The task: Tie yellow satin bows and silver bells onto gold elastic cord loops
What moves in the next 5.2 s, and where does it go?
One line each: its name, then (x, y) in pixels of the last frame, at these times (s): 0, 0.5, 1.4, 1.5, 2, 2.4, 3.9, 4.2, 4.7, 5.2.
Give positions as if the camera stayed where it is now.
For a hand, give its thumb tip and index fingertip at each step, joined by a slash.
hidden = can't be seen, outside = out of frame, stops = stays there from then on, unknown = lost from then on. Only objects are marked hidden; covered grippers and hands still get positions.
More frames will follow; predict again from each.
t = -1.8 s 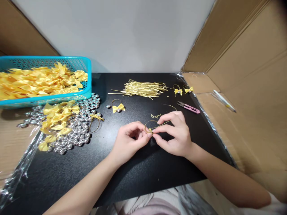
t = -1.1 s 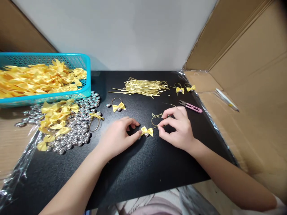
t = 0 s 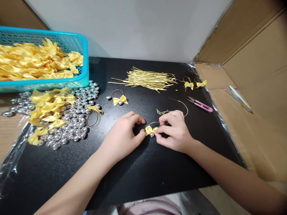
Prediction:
yellow satin bow with silver bell and gold cord loop: (151, 131) (152, 132) (154, 131) (153, 131) (154, 131) (153, 131) (153, 126) (154, 128) (154, 126) (145, 122)
left hand: (145, 130)/(145, 127) (147, 133)/(144, 133) (153, 129)/(153, 126) (153, 128)/(153, 128) (157, 129)/(156, 129) (158, 129)/(156, 126) (157, 126)/(150, 121) (159, 129)/(151, 122) (158, 128)/(151, 121) (148, 123)/(146, 118)
right hand: (157, 129)/(158, 134) (154, 131)/(157, 136) (160, 129)/(161, 133) (159, 131)/(160, 134) (158, 132)/(160, 135) (157, 130)/(161, 136) (159, 129)/(163, 129) (158, 127)/(157, 129) (169, 125)/(164, 121) (155, 139)/(148, 129)

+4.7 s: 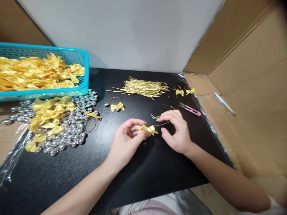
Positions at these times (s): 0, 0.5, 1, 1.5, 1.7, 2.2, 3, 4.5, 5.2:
yellow satin bow with silver bell and gold cord loop: (148, 130) (140, 126) (145, 128) (141, 126) (139, 125) (135, 123) (124, 113) (126, 112) (137, 117)
left hand: (152, 131)/(145, 125) (143, 127)/(141, 122) (145, 131)/(148, 128) (140, 129)/(143, 124) (138, 127)/(141, 122) (138, 123)/(137, 119) (127, 112)/(122, 109) (128, 112)/(123, 110) (135, 120)/(130, 112)
right hand: (162, 128)/(157, 124) (149, 141)/(143, 132) (155, 127)/(149, 124) (152, 138)/(153, 144) (161, 153)/(162, 159) (171, 206)/(163, 214) outside (171, 166)/(172, 166) (183, 122)/(183, 122)

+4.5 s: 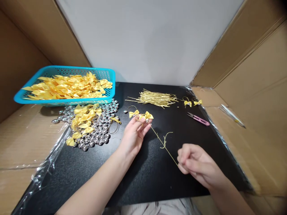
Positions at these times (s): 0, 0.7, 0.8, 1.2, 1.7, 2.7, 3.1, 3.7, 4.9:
yellow satin bow with silver bell and gold cord loop: (146, 117) (153, 123) (153, 123) (152, 122) (158, 135) (151, 124) (152, 124) (153, 125) (156, 127)
left hand: (145, 118)/(142, 116) (151, 125)/(147, 118) (151, 125)/(147, 117) (151, 125)/(146, 117) (161, 134)/(154, 120) (152, 124)/(141, 120) (152, 124)/(142, 120) (153, 125)/(148, 123) (156, 127)/(153, 125)
right hand: (186, 162)/(186, 165) (194, 129)/(193, 129) (192, 129)/(192, 129) (166, 146)/(165, 151) (158, 143)/(158, 147) (157, 134)/(153, 132) (161, 132)/(157, 132) (163, 131)/(159, 133) (162, 132)/(161, 132)

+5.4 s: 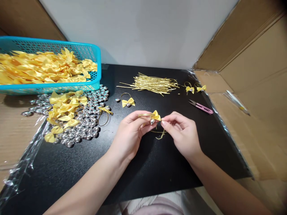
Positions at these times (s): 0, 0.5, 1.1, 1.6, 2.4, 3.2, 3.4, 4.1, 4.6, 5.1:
left hand: (153, 117)/(151, 115) (151, 114)/(149, 113) (153, 114)/(152, 114) (154, 116)/(151, 117) (154, 117)/(152, 117) (154, 116)/(152, 116) (154, 117)/(153, 116) (155, 117)/(153, 116) (155, 117)/(153, 117) (156, 120)/(157, 118)

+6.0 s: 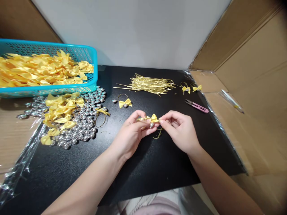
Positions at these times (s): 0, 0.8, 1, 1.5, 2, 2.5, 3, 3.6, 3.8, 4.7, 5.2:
left hand: (152, 123)/(146, 119) (151, 123)/(149, 123) (152, 123)/(154, 118) (152, 120)/(155, 109) (154, 118)/(154, 108) (154, 120)/(152, 117) (153, 121)/(154, 116) (154, 121)/(149, 119) (155, 121)/(153, 119) (155, 120)/(154, 116) (155, 121)/(151, 118)

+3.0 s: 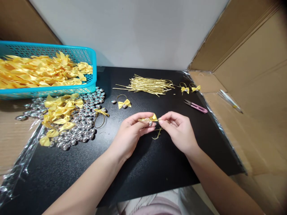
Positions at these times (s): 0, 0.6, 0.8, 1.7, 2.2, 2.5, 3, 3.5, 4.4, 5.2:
left hand: (152, 122)/(153, 116) (152, 122)/(147, 120) (153, 122)/(151, 119) (153, 121)/(152, 117) (153, 121)/(150, 119) (153, 121)/(148, 120) (152, 121)/(148, 120) (153, 120)/(150, 119) stops

